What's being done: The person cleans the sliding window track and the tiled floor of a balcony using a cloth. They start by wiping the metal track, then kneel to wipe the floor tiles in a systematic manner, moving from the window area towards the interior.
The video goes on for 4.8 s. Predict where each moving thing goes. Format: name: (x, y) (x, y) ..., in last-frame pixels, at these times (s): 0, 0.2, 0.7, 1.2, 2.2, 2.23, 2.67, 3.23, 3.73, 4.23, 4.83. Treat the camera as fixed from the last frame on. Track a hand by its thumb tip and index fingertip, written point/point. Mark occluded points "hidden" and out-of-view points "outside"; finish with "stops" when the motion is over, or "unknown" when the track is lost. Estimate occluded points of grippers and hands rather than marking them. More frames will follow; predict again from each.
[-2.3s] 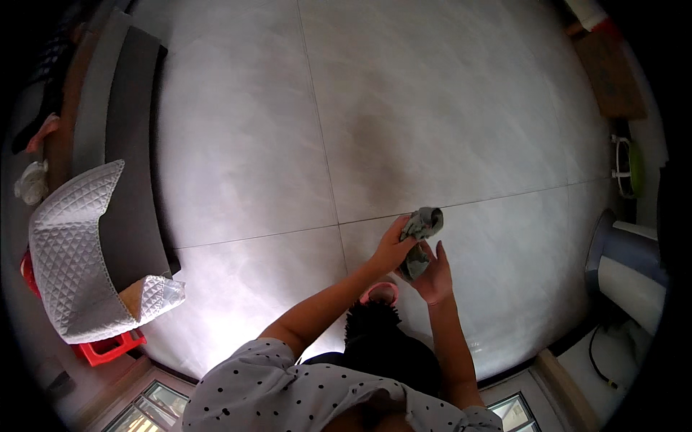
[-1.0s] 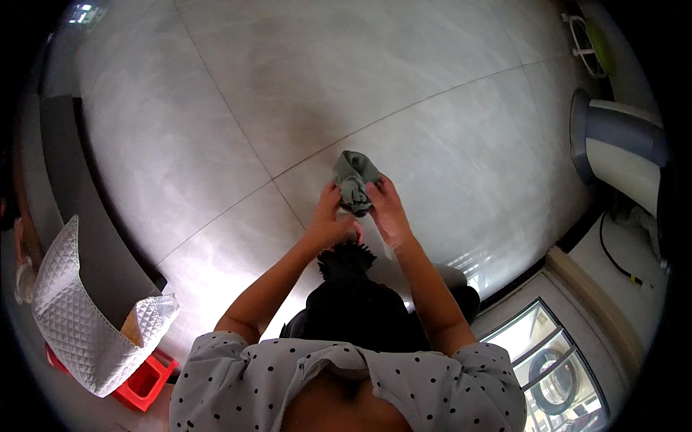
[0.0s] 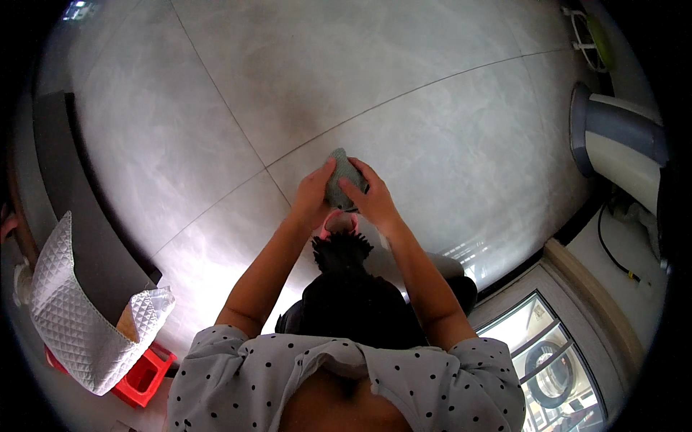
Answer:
green cleaning cloth: (344, 178) (357, 169) (338, 188) (256, 221) (466, 144) (465, 142) (272, 151) (274, 82) (347, 32) (231, 57) (435, 43)
left hand: (332, 160)/(343, 163) (316, 167)/(312, 161) (327, 180)/(340, 183) (251, 230)/(252, 225) (246, 209)/(225, 190) (247, 205)/(223, 184) (261, 185)/(225, 148) (289, 163)/(243, 124) (292, 170)/(239, 130) stops
right hand: (347, 177)/(349, 164) (367, 164)/(367, 160) (339, 200)/(335, 184) (262, 224)/(257, 220) (455, 156)/(463, 143) (451, 151)/(458, 138) (291, 149)/(285, 141) (273, 100)/(280, 79) (346, 45)/(349, 37) (239, 69)/(235, 56) (434, 47)/(443, 46)

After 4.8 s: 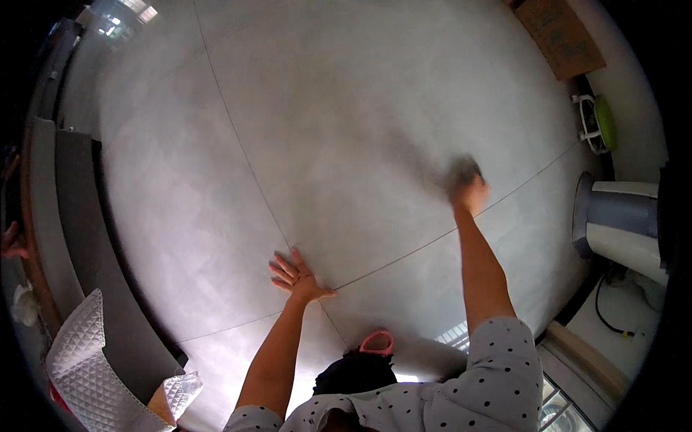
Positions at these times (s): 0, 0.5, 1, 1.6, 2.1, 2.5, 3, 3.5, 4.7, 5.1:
green cleaning cloth: (467, 172) (310, 216) (472, 170) (470, 214) (472, 216) (472, 216) (472, 216) (471, 215) (498, 234) (416, 235)
right hand: (466, 177)/(473, 175) (318, 225)/(317, 210) (463, 172)/(467, 169) (465, 226)/(473, 212) (465, 229)/(473, 214) (464, 228)/(474, 214) (465, 228)/(474, 213) (463, 228)/(473, 213) (489, 243)/(498, 235) (416, 257)/(416, 251)

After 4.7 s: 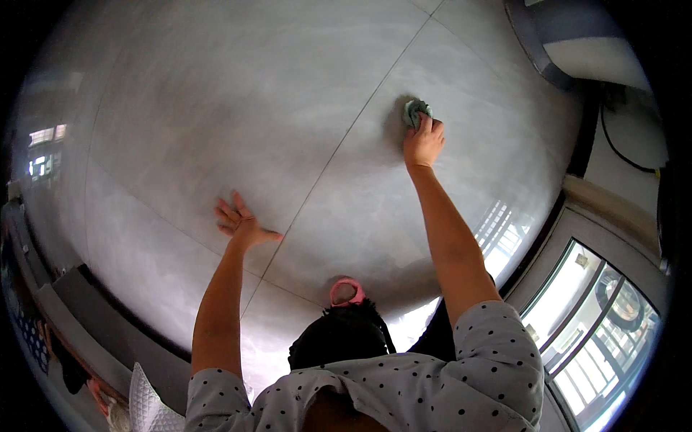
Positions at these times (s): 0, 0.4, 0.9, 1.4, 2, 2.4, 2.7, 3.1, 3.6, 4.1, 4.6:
green cleaning cloth: (416, 112) (325, 168) (364, 258) (416, 121) (454, 87) (452, 96) (450, 95) (452, 92) (483, 129) (471, 153) (481, 142)
left hand: (281, 236)/(230, 195) (273, 236)/(223, 196) (270, 236)/(221, 195) (339, 168)/(296, 124) (357, 172)/(300, 131) (358, 175)/(298, 135) (357, 176)/(300, 131) (357, 177)/(301, 132) (412, 119)/(442, 121) (471, 141)/(463, 149) (424, 182)/(411, 184)
right hand: (412, 128)/(415, 114) (339, 188)/(337, 183) (380, 260)/(372, 252) (417, 145)/(419, 126) (452, 106)/(458, 92) (448, 111)/(456, 98) (450, 108)/(454, 97) (449, 103)/(454, 93) (486, 122)/(486, 118) (476, 154)/(477, 143) (482, 131)/(486, 129)

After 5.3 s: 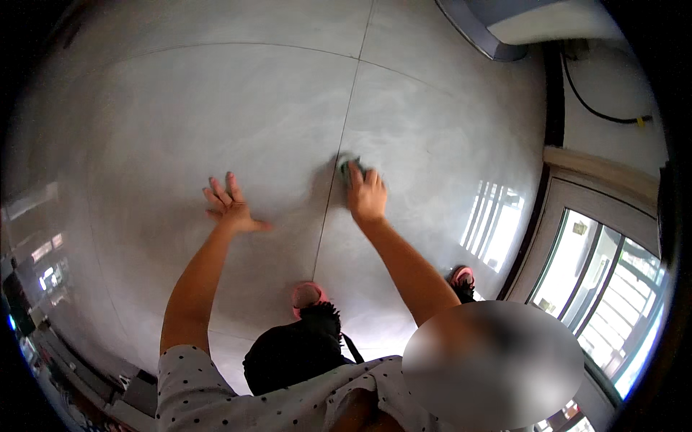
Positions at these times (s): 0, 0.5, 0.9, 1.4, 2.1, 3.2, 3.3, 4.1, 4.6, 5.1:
green cleaning cloth: (350, 168) (356, 158) (310, 137) (386, 121) (384, 95) (384, 81) (301, 74) (465, 155) (454, 191) (439, 217)
left hand: (268, 226)/(226, 174) (269, 229)/(227, 178) (269, 225)/(226, 176) (271, 228)/(227, 176) (272, 231)/(228, 178) (271, 232)/(226, 178) (269, 231)/(226, 178) (266, 229)/(223, 176) (404, 208)/(405, 198) (433, 217)/(438, 209)
right hand: (355, 185)/(352, 165) (357, 176)/(357, 156) (310, 160)/(303, 138) (375, 137)/(379, 121) (375, 107)/(381, 94) (380, 90)/(384, 74) (310, 83)/(305, 68) (470, 141)/(465, 137) (463, 185)/(460, 177) (444, 218)/(444, 198)

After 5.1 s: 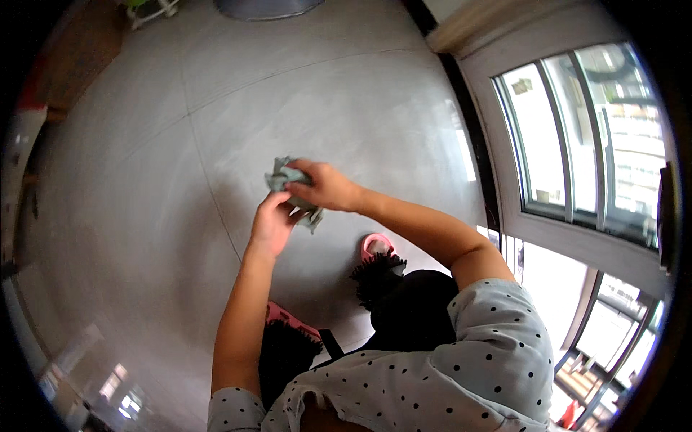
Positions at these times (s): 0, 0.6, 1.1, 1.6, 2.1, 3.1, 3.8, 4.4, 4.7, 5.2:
green cleaning cloth: (292, 189) (234, 199) (222, 192) (348, 296) (377, 383) (420, 411) (422, 388) (359, 429) (353, 428) (364, 417)
left hand: (284, 193)/(294, 182) (220, 215)/(214, 183) (179, 245)/(165, 229) (187, 248)/(185, 231) (225, 301)/(217, 292) (396, 369)/(431, 346) stops
right hand: (291, 188)/(285, 170) (240, 202)/(234, 187) (237, 200)/(238, 173) (355, 302)/(360, 281) (389, 385)/(387, 379) (419, 413)/(422, 413) (423, 385)/(430, 387) (358, 425)/(361, 430) (350, 423)/(349, 424) (360, 413)/(363, 419)

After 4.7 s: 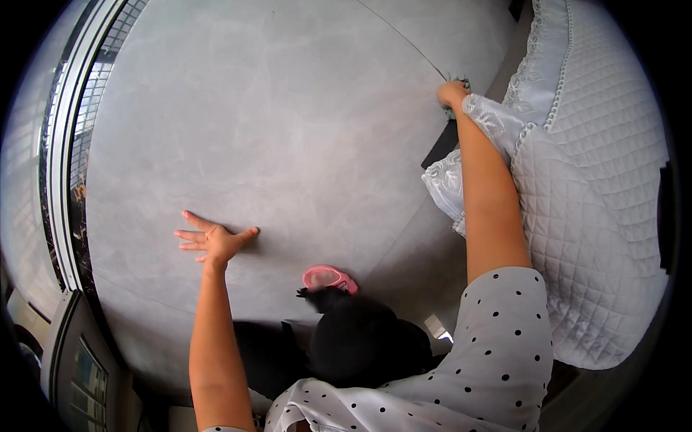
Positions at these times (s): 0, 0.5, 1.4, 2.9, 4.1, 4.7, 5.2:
green cleaning cloth: (457, 86) (403, 139) (405, 52) (352, 96) hidden (337, 175) (173, 209)
left hand: (255, 229)/(183, 215) (249, 232)/(177, 221) (250, 233)/(178, 221) (250, 236)/(180, 225) (219, 272)/(187, 257) (254, 295)/(212, 275) (250, 287)/(213, 272)
right hand: (444, 99)/(450, 91) (392, 157)/(410, 136) (422, 59)/(427, 42) (338, 117)/(348, 93) (416, 186)/(425, 181) (334, 190)/(347, 167) (188, 214)/(185, 203)

